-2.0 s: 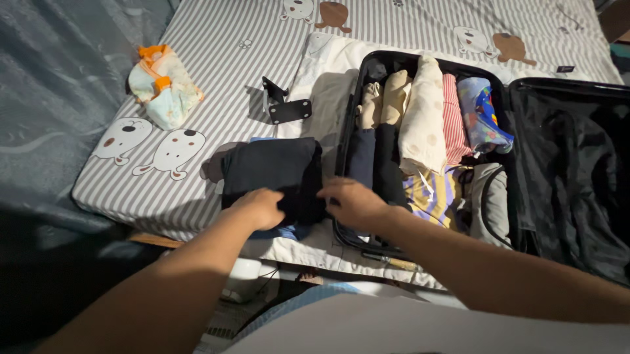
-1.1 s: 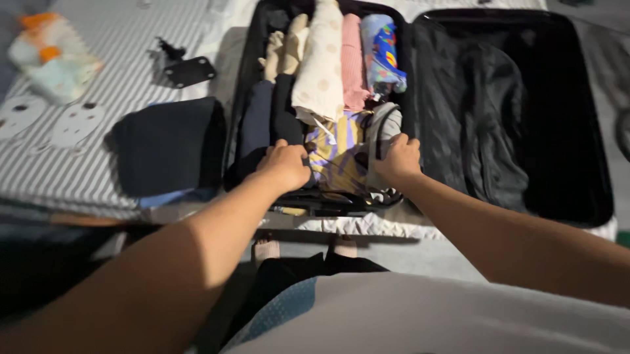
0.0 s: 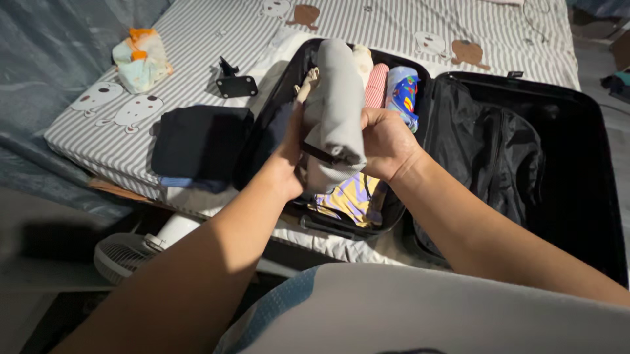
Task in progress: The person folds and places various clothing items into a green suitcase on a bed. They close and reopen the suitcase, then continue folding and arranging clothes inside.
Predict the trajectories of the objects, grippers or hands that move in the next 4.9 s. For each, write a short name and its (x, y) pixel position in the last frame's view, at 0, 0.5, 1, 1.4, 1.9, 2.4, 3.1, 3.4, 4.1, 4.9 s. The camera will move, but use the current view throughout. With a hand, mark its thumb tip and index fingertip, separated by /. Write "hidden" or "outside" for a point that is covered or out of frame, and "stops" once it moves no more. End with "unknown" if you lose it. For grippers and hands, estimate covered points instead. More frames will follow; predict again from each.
gray shorts with black trim: (335, 116) (323, 123) (320, 110) (311, 139) (316, 147) (290, 146) (312, 148) (325, 145) (279, 130) (269, 112)
left hand: (293, 99)/(338, 115) (292, 102)/(313, 110) (286, 50)/(310, 62) (250, 75)/(272, 85) (252, 105)/(269, 111) (229, 113)/(246, 119) (249, 109)/(261, 113) (267, 101)/(281, 107) (221, 105)/(229, 109) (262, 101)/(271, 106)
right hand: (352, 123)/(329, 112) (385, 76)/(346, 87) (399, 92)/(343, 105) (398, 113)/(355, 132) (383, 137)/(366, 140) (358, 131)/(339, 135) (383, 128)/(363, 131) (396, 131)/(376, 132) (339, 109)/(315, 115) (275, 93)/(261, 111)

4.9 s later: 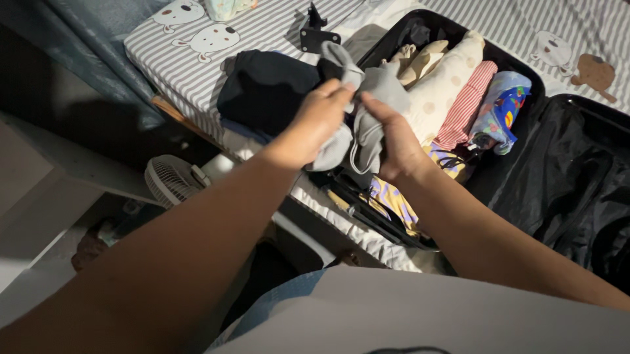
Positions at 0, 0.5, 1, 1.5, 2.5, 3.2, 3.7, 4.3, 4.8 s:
gray shorts with black trim: (358, 116) (367, 126) (365, 132) (372, 146) (274, 71) (251, 62) (260, 56) (273, 83) (269, 96)
left hand: (347, 88)/(353, 94) (372, 91)/(355, 87) (373, 101)/(375, 105) (323, 84)/(362, 108) (245, 50)/(258, 61) (225, 43)/(225, 44) (236, 37)/(243, 34) (252, 98)/(255, 82) (298, 98)/(298, 64)
right hand: (368, 89)/(343, 101) (413, 88)/(361, 98) (391, 79)/(342, 107) (417, 120)/(393, 123) (305, 64)/(302, 61) (278, 65)/(282, 53) (290, 61)/(295, 51) (281, 124)/(289, 115) (327, 122)/(334, 109)

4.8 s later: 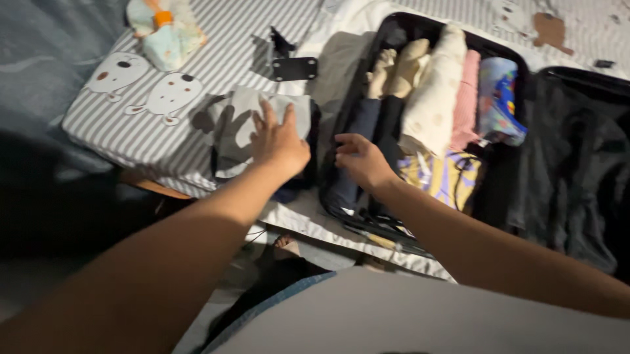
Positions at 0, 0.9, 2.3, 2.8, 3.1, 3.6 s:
yellow and purple patterned shorts: (441, 181) (444, 204) (477, 255) (302, 190) (257, 133) (255, 145)
left hand: (303, 142)/(290, 104) (388, 219)/(378, 189) (378, 182)/(390, 170) (259, 139)/(277, 142) (224, 91)/(241, 93) (254, 163)/(246, 126)
right hand: (340, 158)/(339, 139) (439, 196)/(432, 209) (511, 209)/(445, 197) (323, 148)/(309, 154) (291, 110)/(280, 113) (285, 148)/(298, 136)

